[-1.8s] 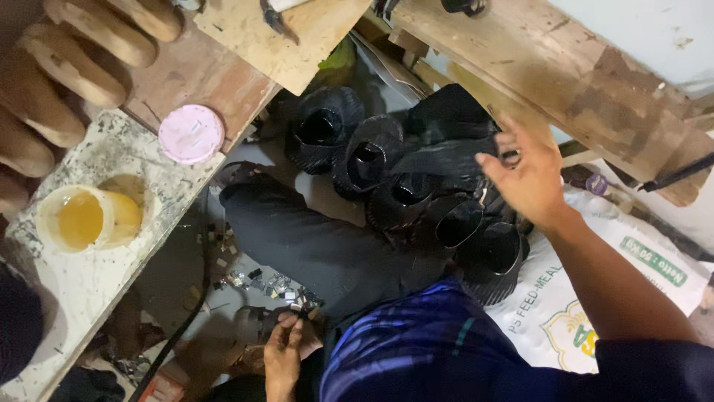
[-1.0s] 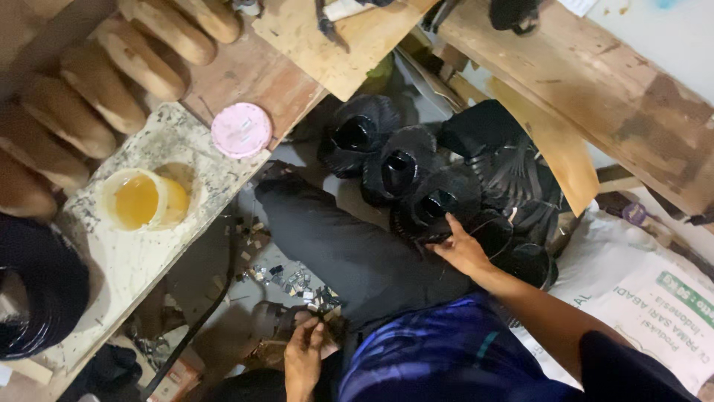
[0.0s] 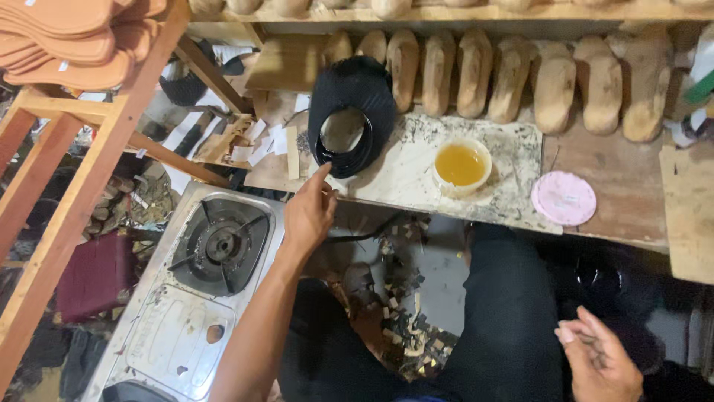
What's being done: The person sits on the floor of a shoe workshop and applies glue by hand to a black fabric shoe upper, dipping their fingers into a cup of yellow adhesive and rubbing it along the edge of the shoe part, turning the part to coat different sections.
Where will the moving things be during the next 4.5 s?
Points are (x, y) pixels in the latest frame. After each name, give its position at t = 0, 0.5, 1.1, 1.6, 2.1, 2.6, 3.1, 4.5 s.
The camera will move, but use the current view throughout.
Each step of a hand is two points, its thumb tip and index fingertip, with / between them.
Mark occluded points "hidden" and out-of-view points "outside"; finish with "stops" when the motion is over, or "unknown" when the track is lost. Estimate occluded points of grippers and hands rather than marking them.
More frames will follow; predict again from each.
black mesh shoe upper: (353, 112) (345, 107) (342, 117) (287, 212) (319, 303) (351, 306) (352, 323) (358, 322)
left hand: (336, 194)/(328, 170) (334, 169)/(331, 163) (328, 172)/(316, 175) (295, 214)/(277, 202) (368, 283)/(371, 286) (364, 275)/(371, 267) (362, 278)/(372, 268) (362, 271)/(371, 267)
right hand: (563, 326)/(580, 306) (554, 314)/(568, 289) (528, 304)/(535, 278) (483, 277)/(483, 243) (445, 204)/(457, 171) (415, 291)/(402, 266) (417, 291)/(391, 284) (413, 288)/(373, 275)

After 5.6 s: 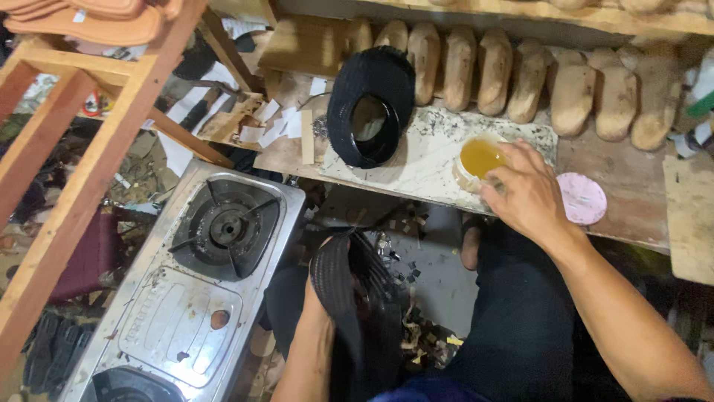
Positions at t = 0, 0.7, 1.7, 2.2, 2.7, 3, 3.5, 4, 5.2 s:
black mesh shoe upper: (359, 301) (382, 307) (379, 310) (366, 307) (384, 306) (381, 304) (380, 293) (366, 305) (375, 305)
left hand: (349, 244)/(350, 233) (382, 250)/(389, 248) (379, 248)/(388, 237) (366, 243)/(364, 239) (390, 260)/(397, 247) (377, 262)/(392, 257) (382, 243)/(385, 246) (386, 270)/(398, 277) (390, 259)/(402, 254)
right hand: (481, 191)/(488, 176) (431, 268)/(408, 246) (434, 236)/(430, 210) (476, 192)/(488, 188) (437, 266)/(412, 245) (438, 265)/(415, 254) (418, 278)/(410, 244) (467, 192)/(475, 164) (439, 281)/(417, 267)

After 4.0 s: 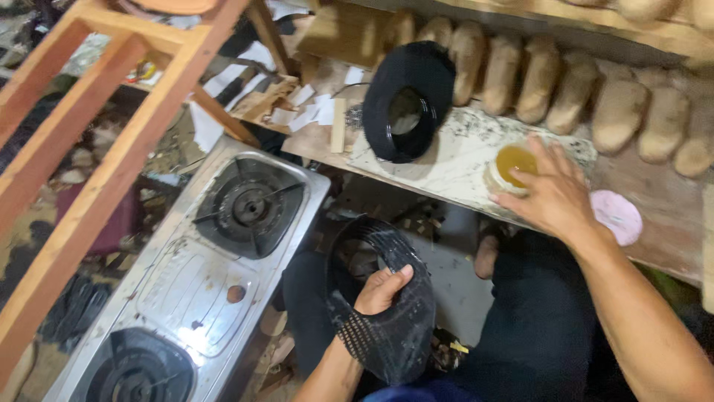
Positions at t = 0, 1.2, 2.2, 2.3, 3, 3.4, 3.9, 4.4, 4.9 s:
black mesh shoe upper: (382, 304) (393, 306) (394, 313) (396, 314) (396, 308) (396, 320) (400, 300) (373, 290) (379, 303)
left hand: (406, 271)/(417, 280) (413, 261)/(426, 258) (413, 283)/(420, 306) (416, 283)/(424, 308) (417, 281)/(414, 303) (422, 287)/(417, 312) (431, 275)/(444, 270) (403, 263)/(416, 261) (420, 282)/(434, 272)
right hand: (497, 202)/(510, 175) (462, 290)/(444, 273) (491, 210)/(497, 186) (500, 193)/(516, 162) (465, 284)/(443, 263) (464, 272)/(446, 257) (478, 235)/(476, 206) (511, 187)/(522, 175) (469, 291)/(450, 272)

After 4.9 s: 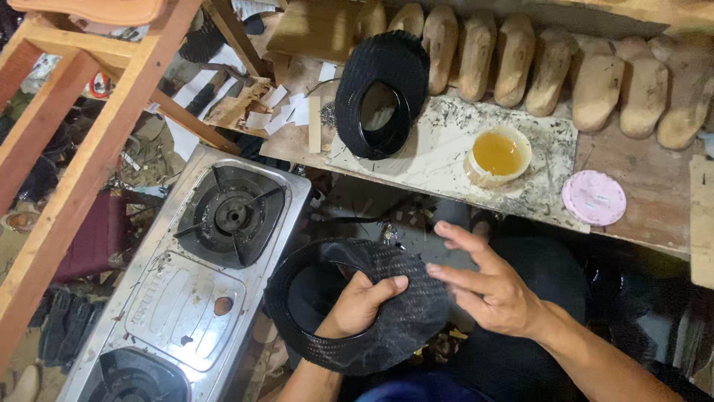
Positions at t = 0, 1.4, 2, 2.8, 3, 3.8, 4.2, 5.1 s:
black mesh shoe upper: (363, 306) (366, 327) (349, 305) (367, 298) (375, 306) (381, 311) (384, 319) (380, 307)
left hand: (402, 281)/(417, 269) (410, 301)/(423, 292) (386, 269)/(399, 259) (369, 258)/(376, 250) (378, 256)/(383, 260) (392, 274)/(402, 249) (397, 280)/(413, 266) (382, 259)/(385, 266)
right hand: (452, 287)/(429, 271) (456, 266)/(433, 253) (453, 284)/(429, 259) (471, 228)/(465, 208) (487, 200)/(494, 176) (447, 250)/(426, 233) (449, 253)/(419, 238) (433, 268)/(420, 247)

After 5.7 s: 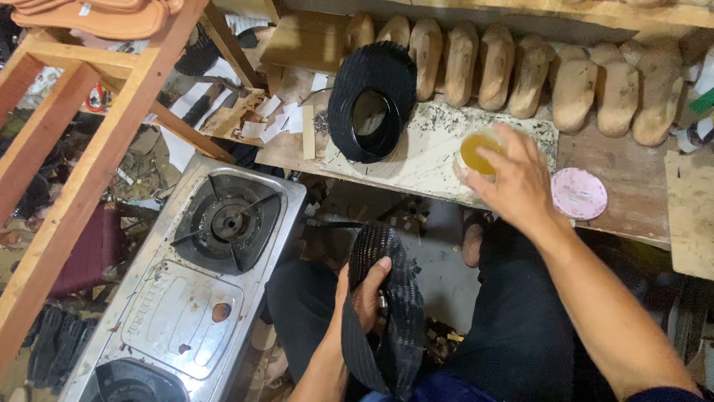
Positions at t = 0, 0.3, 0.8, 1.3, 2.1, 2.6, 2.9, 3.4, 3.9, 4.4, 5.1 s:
left hand: (385, 259)/(396, 268) (381, 258)/(393, 266) (396, 266)/(413, 259) (399, 279)/(412, 264) (392, 264)/(403, 258) (387, 256)/(394, 247) (399, 269)/(406, 272) (390, 256)/(399, 266) (400, 262)/(408, 271) (394, 257)/(398, 272) (403, 272)/(409, 269)
right hand: (463, 176)/(476, 147) (475, 174)/(489, 162) (428, 269)/(413, 246) (433, 263)/(414, 246) (439, 273)/(416, 264) (422, 282)/(412, 251) (444, 225)/(441, 198) (472, 186)/(481, 179) (433, 278)/(409, 257) (440, 284)/(414, 272) (418, 276)/(418, 226)

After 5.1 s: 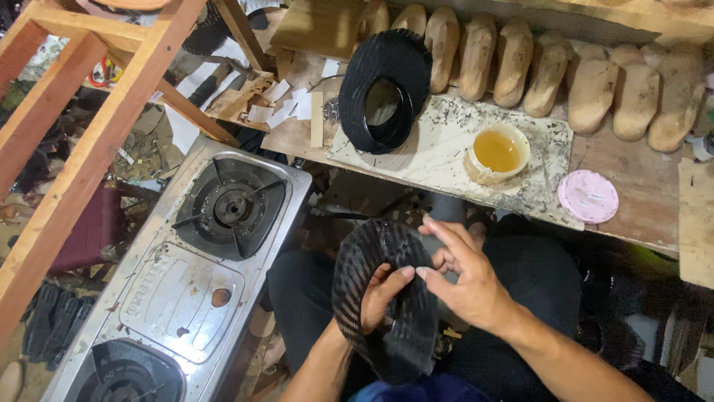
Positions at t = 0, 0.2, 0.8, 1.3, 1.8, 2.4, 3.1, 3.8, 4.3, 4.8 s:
black mesh shoe upper: (385, 299) (377, 283) (387, 291) (388, 286) (384, 287) (389, 294) (383, 291) (386, 285) (379, 286) (379, 285)
left hand: (407, 268)/(412, 265) (401, 271)/(405, 277) (404, 269)/(406, 269) (403, 265)/(401, 268) (405, 265)/(407, 273) (402, 267)/(405, 268) (394, 263)/(398, 269) (405, 262)/(419, 265) (399, 260)/(413, 263) (399, 262)/(411, 265)
right hand: (423, 274)/(425, 223) (446, 241)/(449, 204) (486, 184)/(497, 166) (434, 286)/(422, 257) (444, 295)/(423, 281) (461, 221)/(463, 194) (484, 184)/(494, 183) (434, 303)/(421, 264) (434, 313)/(412, 293) (435, 323)/(416, 309)

